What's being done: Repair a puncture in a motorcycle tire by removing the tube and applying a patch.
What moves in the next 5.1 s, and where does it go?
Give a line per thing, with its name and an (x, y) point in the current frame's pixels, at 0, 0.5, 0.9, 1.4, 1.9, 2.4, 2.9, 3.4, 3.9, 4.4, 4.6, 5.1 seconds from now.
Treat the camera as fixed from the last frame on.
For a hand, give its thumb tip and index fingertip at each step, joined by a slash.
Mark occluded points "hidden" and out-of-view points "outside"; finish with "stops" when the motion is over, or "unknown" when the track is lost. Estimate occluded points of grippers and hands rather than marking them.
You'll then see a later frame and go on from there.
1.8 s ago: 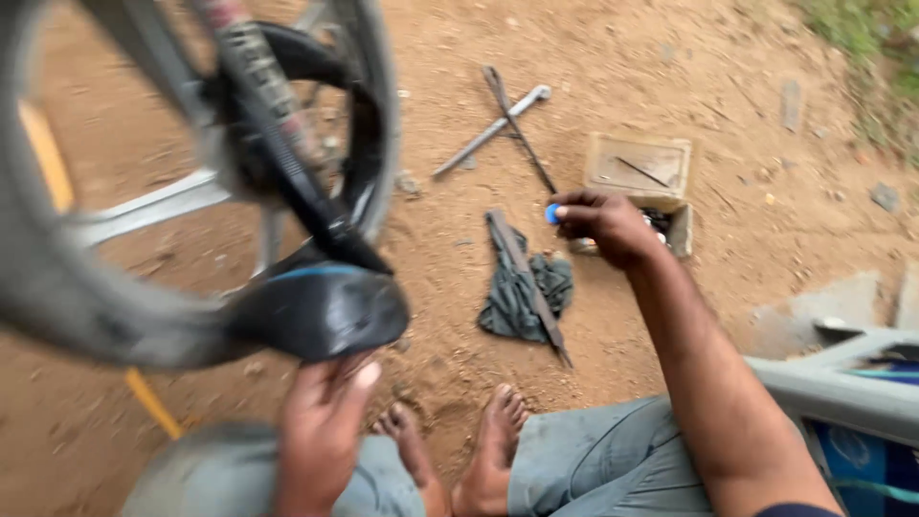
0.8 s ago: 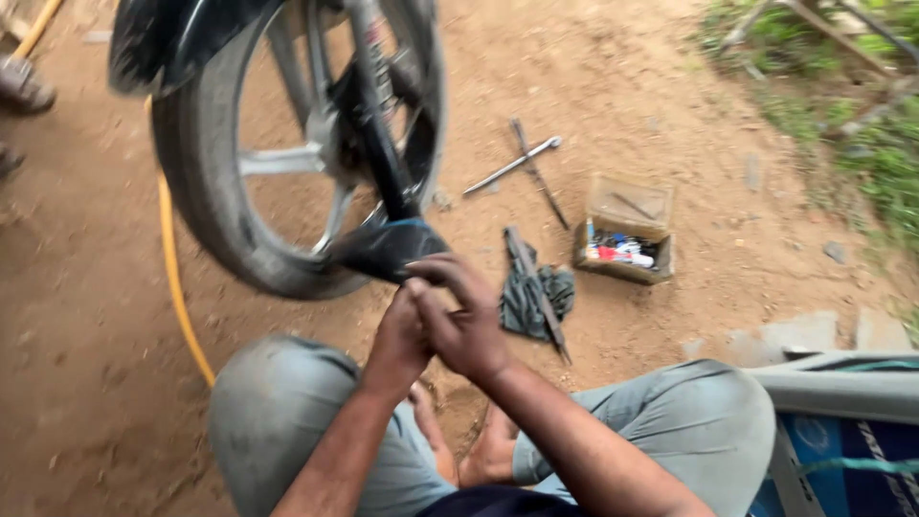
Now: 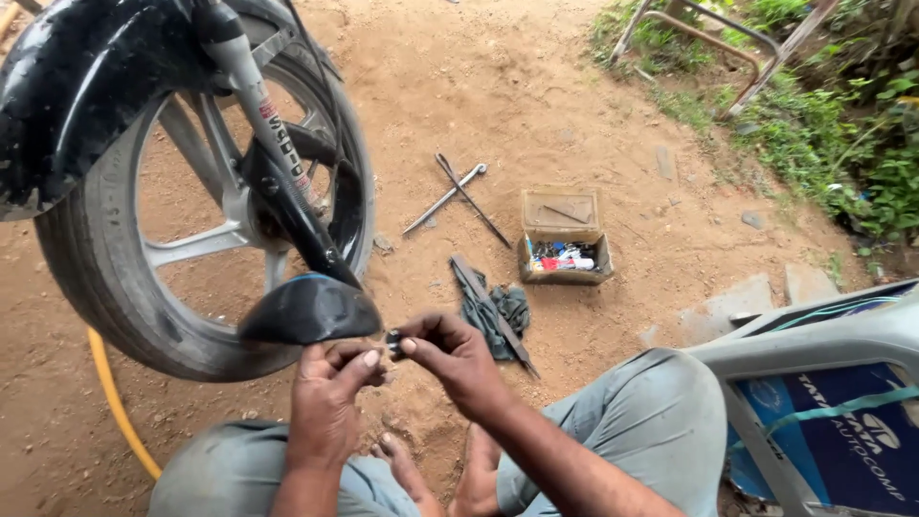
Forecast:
small round tube patch with blue backing: (393, 345) (393, 357) (390, 359) (394, 349) (394, 349) (388, 349) (384, 351) (382, 353) (380, 349) (378, 353) stops
left hand: (374, 350)/(365, 329) (380, 369)/(351, 324) (379, 371)/(352, 329) (388, 361)/(362, 318) (386, 362)/(361, 317) (378, 362)/(354, 321) (377, 362)/(354, 319) (376, 360)/(357, 317) (373, 363)/(352, 329) stops
right hand: (411, 341)/(401, 331) (407, 353)/(396, 339) (402, 353)/(391, 343) (405, 347)/(396, 334) (401, 346)/(393, 335) (395, 353)/(389, 341) (393, 351)/(385, 340) (394, 346)/(391, 338) (393, 346)/(390, 336) (389, 354)/(393, 346) (391, 352)/(384, 355) (435, 319)/(432, 326)

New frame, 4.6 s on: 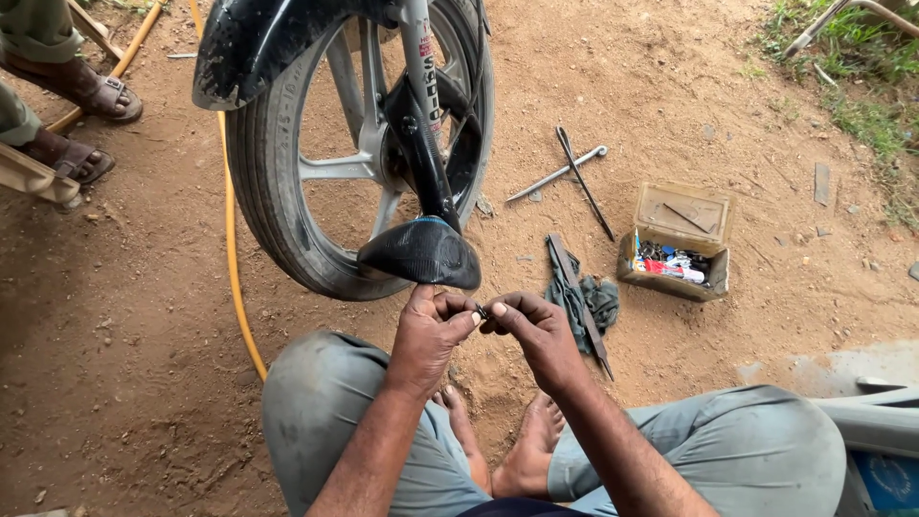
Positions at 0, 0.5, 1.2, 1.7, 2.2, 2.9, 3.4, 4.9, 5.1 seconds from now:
right hand: (497, 309)/(487, 311) (552, 288)/(544, 294) (526, 297)/(515, 290) (510, 307)/(500, 298) (506, 306)/(500, 295) (498, 307)/(493, 292) stops

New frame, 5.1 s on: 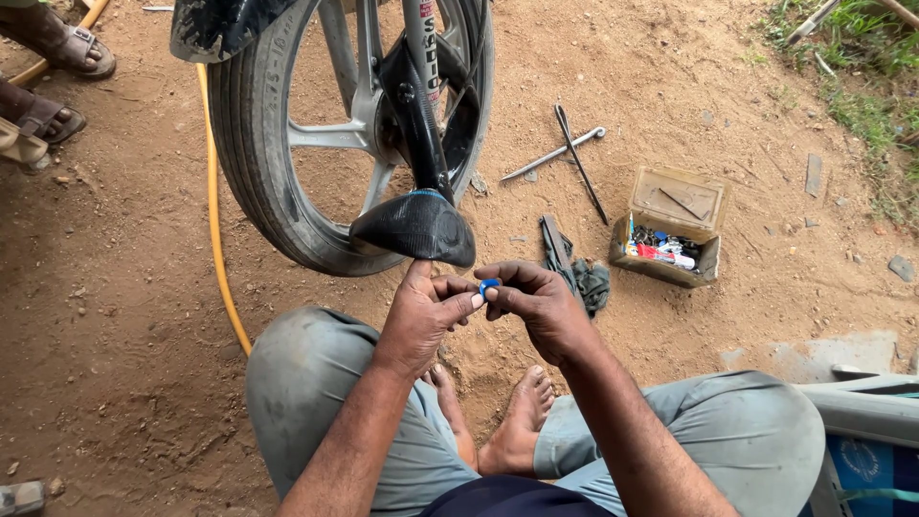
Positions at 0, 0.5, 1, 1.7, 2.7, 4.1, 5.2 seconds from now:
black inner tube with blue stripe: (415, 228) (417, 228) (412, 228) (412, 227) (370, 250) (414, 242) (403, 242)
small round tube patch with blue backing: (488, 287) (485, 291) (475, 289) (489, 283) (395, 188) (445, 183) (448, 249)
left hand: (480, 296)/(461, 252) (475, 298)/(463, 259) (471, 295)/(458, 255) (473, 294)/(461, 253) (348, 255)/(364, 244) (406, 237)/(419, 225) (388, 247)/(414, 239)
right hand: (494, 293)/(483, 275) (495, 288)/(485, 272) (489, 286)/(483, 287) (500, 276)/(499, 278) (403, 193)/(404, 191) (455, 183)/(450, 188) (461, 248)/(459, 243)

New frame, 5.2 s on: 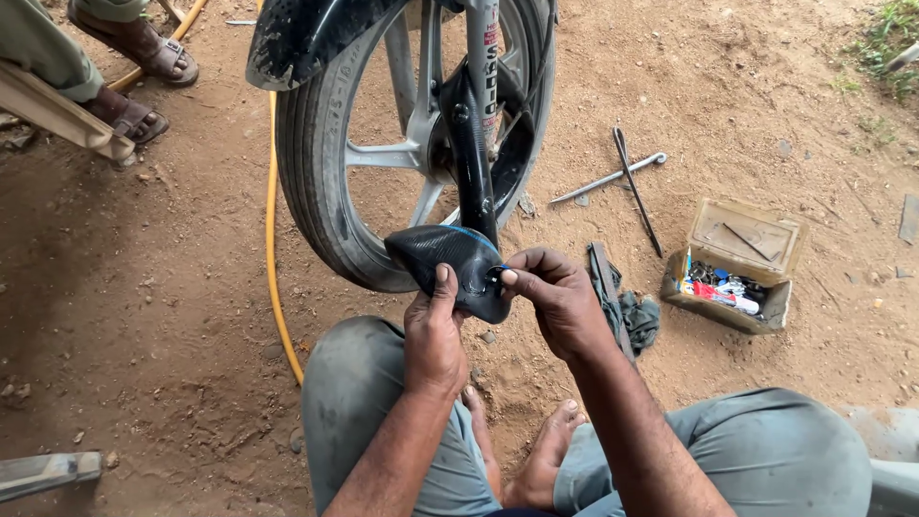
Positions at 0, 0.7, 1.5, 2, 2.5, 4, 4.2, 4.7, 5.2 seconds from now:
black inner tube with blue stripe: (452, 266) (452, 264) (451, 263) (450, 264) (454, 264) (473, 75) (476, 49) (472, 60) (477, 52)
small round tube patch with blue backing: (497, 276) (487, 281) (481, 283) (480, 284) (489, 278) hidden hidden hidden hidden
left hand: (438, 270)/(464, 262) (447, 271)/(470, 266) (445, 268)/(470, 267) (445, 269)/(470, 268) (449, 269)/(473, 268) (488, 86)/(488, 95) (504, 61)/(491, 72) (505, 101)/(489, 106) (464, 46)/(457, 23)
right hand: (510, 277)/(508, 270) (499, 283)/(499, 276) (495, 287)/(499, 279) (491, 296)/(495, 290) (509, 275)/(509, 269) (501, 75)/(510, 89) (515, 42)/(529, 42) (495, 36)/(522, 37) (492, 42)/(508, 31)

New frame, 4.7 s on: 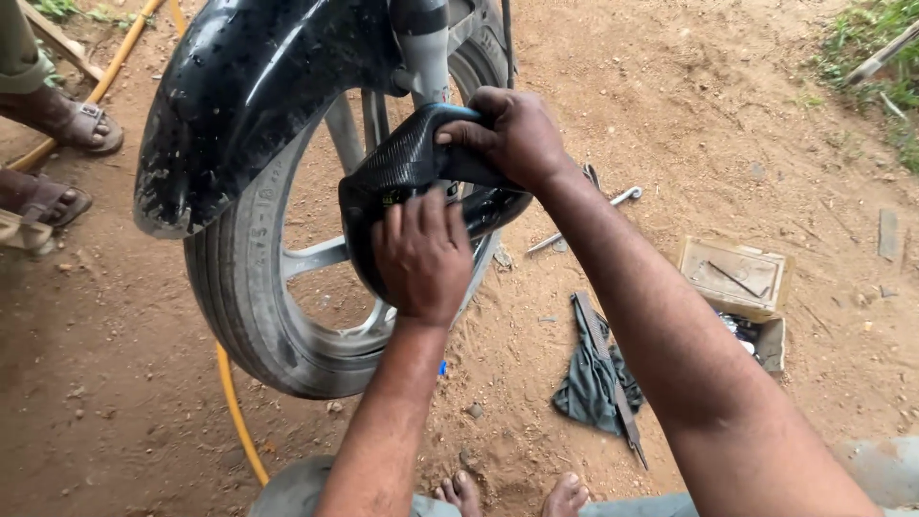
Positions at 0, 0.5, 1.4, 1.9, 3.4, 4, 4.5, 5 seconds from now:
black inner tube with blue stripe: (416, 158) (422, 145) (429, 151) (437, 135) (420, 159) (412, 146) (425, 147) (430, 154)
silver tire lever with curled end: (586, 220) (586, 220) (586, 220) (552, 165) (524, 345) (502, 363) (503, 336) (541, 357)
left hand: (459, 203)/(442, 206) (406, 142)/(395, 117) (458, 146)/(390, 121) (458, 138)/(389, 110) (452, 155)/(385, 129) (455, 152)/(383, 120) (459, 158)/(394, 126) (455, 156)/(390, 125)
right hand: (441, 132)/(473, 126) (439, 136)/(457, 117) (535, 249)/(534, 248) (542, 231)/(534, 236) (450, 223)/(448, 218) (459, 213)/(447, 194) (460, 204)/(447, 190) (495, 209)/(472, 186)

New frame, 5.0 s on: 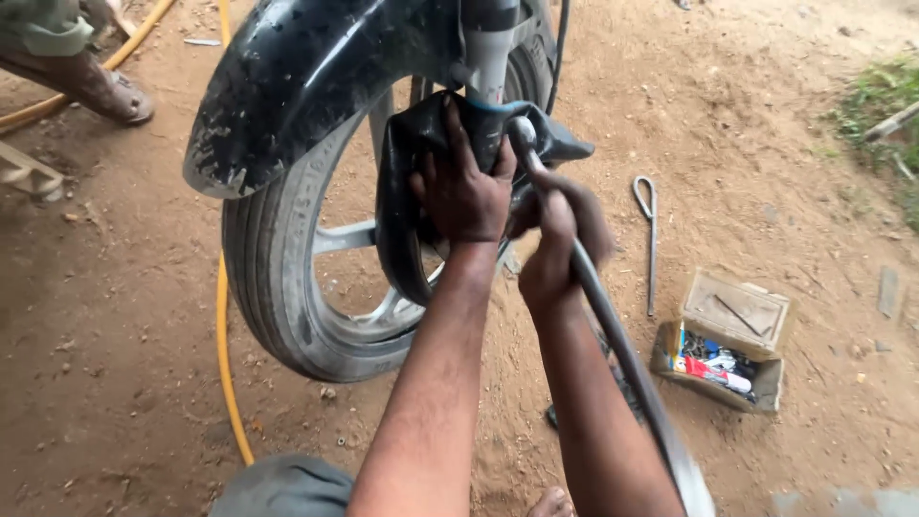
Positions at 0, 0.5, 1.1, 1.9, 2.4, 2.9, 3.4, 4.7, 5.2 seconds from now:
black inner tube with blue stripe: (481, 132) (474, 130) (493, 138) (481, 129) (469, 133) (466, 123) (469, 132) (468, 117) (468, 127)
silver tire lever with curled end: (609, 323) (629, 306) (626, 309) (622, 298) (638, 261) (602, 231) (647, 286) (606, 273) (591, 310)
left hand: (505, 137)/(447, 97) (506, 142)/(443, 92) (525, 146)/(465, 98) (508, 136)/(443, 96) (502, 137)/(435, 99) (498, 135)/(435, 95) (493, 129)/(434, 94) (506, 137)/(436, 95) (503, 143)/(433, 95)
right hand: (551, 187)/(529, 163) (534, 173)/(515, 155) (548, 197)/(528, 182) (577, 199)/(552, 177) (580, 182)/(550, 170) (559, 172)/(529, 155) (594, 176)/(568, 154) (557, 172)/(535, 144) (530, 190)/(508, 162)

